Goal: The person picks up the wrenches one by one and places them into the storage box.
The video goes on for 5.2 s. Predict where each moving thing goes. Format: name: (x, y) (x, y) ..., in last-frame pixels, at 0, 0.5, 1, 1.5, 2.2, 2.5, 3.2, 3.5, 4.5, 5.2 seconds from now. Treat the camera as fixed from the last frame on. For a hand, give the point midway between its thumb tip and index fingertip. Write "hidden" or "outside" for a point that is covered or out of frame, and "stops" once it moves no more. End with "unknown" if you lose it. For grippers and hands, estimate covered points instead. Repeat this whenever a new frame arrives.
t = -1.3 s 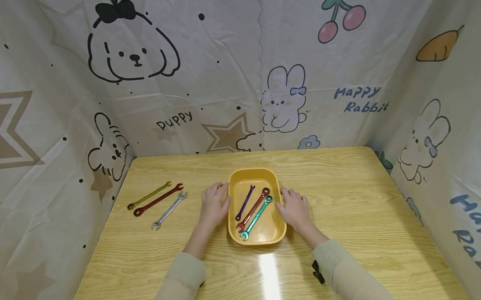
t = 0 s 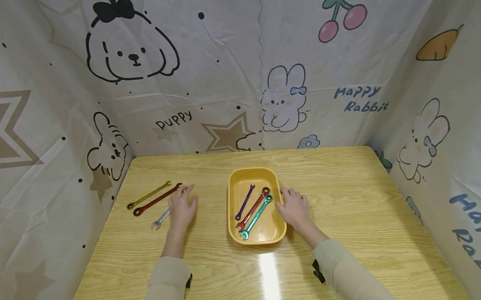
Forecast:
left hand: (197, 189) (189, 191) (184, 193) (181, 196) stops

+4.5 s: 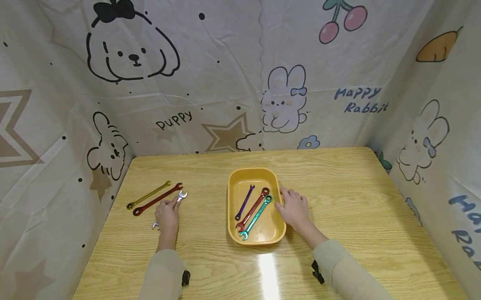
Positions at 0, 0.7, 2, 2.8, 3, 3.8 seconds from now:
silver wrench: (171, 209) (170, 209) (182, 204) (193, 200) (196, 198) (209, 197)
left hand: (181, 198) (182, 198) (192, 191) (202, 188) (206, 187) (219, 184)

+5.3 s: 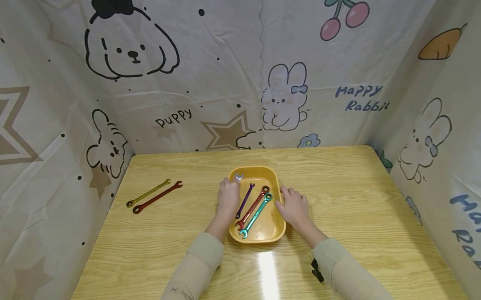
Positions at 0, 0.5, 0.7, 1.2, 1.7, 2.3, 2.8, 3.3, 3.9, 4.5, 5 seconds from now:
silver wrench: (230, 195) (234, 196) (236, 197) (240, 199) stops
left hand: (237, 181) (238, 183) (238, 184) (241, 186) (242, 187) (242, 188) (243, 189) (243, 192) (244, 188) stops

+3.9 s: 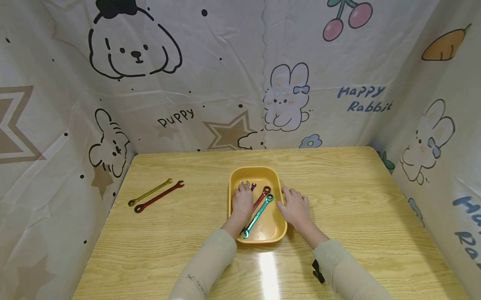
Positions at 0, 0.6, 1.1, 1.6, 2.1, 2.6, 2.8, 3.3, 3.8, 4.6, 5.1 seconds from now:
left hand: (246, 189) (249, 189) (248, 188) (239, 189) (226, 187) (213, 187) (209, 187) (199, 187) (190, 188) (179, 187) (178, 186)

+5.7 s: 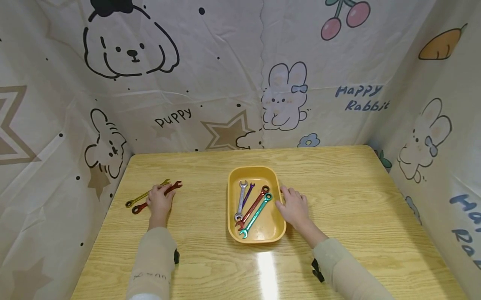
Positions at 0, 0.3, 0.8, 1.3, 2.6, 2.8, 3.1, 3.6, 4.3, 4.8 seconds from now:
dark red wrench: (157, 197) (157, 197) (158, 199) (159, 200) (163, 204) (163, 204) (164, 205) (165, 206) (172, 206) (178, 203)
left hand: (175, 186) (175, 186) (176, 187) (176, 187) (175, 187) (175, 187) (176, 187) (177, 189) (183, 189) (188, 186)

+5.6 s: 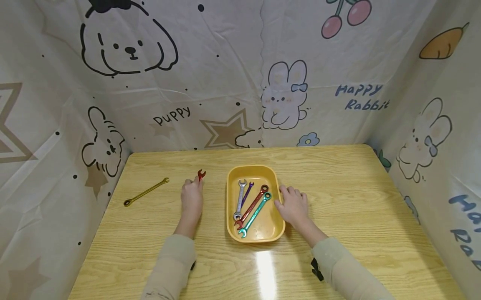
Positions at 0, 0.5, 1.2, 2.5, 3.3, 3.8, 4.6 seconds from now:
dark red wrench: (192, 196) (202, 193) (214, 192) (237, 194) (246, 197) (247, 200) (247, 203)
left hand: (202, 178) (212, 175) (224, 175) (245, 178) (251, 181) (250, 184) (253, 190)

